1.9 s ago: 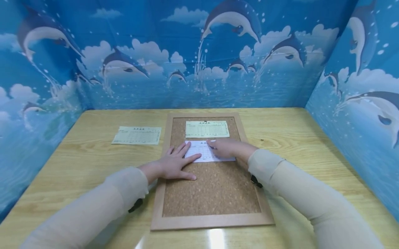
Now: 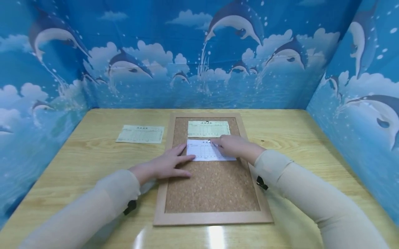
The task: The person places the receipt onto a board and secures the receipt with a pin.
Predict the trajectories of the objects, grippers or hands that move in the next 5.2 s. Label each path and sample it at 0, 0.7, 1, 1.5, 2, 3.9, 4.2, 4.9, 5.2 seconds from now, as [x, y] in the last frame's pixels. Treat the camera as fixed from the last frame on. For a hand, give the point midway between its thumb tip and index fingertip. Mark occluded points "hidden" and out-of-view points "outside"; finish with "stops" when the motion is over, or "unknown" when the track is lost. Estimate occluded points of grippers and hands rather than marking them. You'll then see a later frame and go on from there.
pale green receipt: [141, 134] [141, 134] [141, 134] [141, 134] [143, 134] [133, 142] [130, 143] [135, 149] [141, 153]
left hand: [193, 165] [159, 139] [144, 131] [136, 128] [125, 130] [109, 146] [105, 145] [110, 152] [116, 156]
right hand: [212, 144] [176, 144] [166, 142] [157, 145] [157, 146] [154, 144] [155, 144] [157, 147] [163, 149]

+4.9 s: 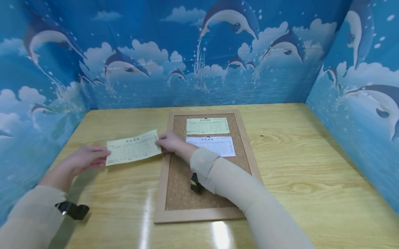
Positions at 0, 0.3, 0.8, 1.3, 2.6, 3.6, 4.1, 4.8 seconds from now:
pale green receipt: [133, 148] [139, 152] [148, 153] [163, 157] [197, 160] [210, 167] [211, 172] [211, 172]
left hand: [109, 152] [115, 156] [123, 156] [139, 160] [173, 161] [184, 169] [185, 172] [195, 190]
right hand: [155, 146] [161, 148] [171, 148] [187, 152] [220, 157] [234, 164] [237, 169] [225, 181]

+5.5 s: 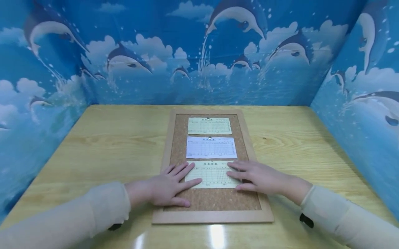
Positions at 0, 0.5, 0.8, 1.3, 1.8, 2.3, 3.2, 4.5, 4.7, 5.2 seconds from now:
small metal thumbtack: [264, 138] [264, 138] [264, 138] [264, 138] [264, 138] [264, 139] [261, 142] [233, 149] [229, 151] [213, 159]
right hand: [231, 179] [252, 147] [264, 134] [266, 134] [264, 138] [264, 139] [260, 141] [234, 149] [230, 150] [214, 158]

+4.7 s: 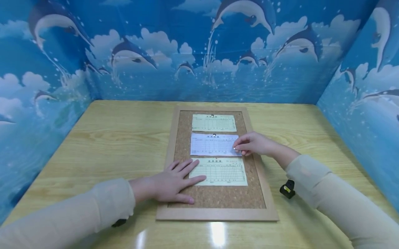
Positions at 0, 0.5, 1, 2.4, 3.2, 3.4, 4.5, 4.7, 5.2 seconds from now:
small metal thumbtack: [234, 149] [218, 157] stops
right hand: [234, 148] [218, 156] [215, 159] [216, 159] [216, 159] [216, 159] [217, 158] [219, 160] [221, 164]

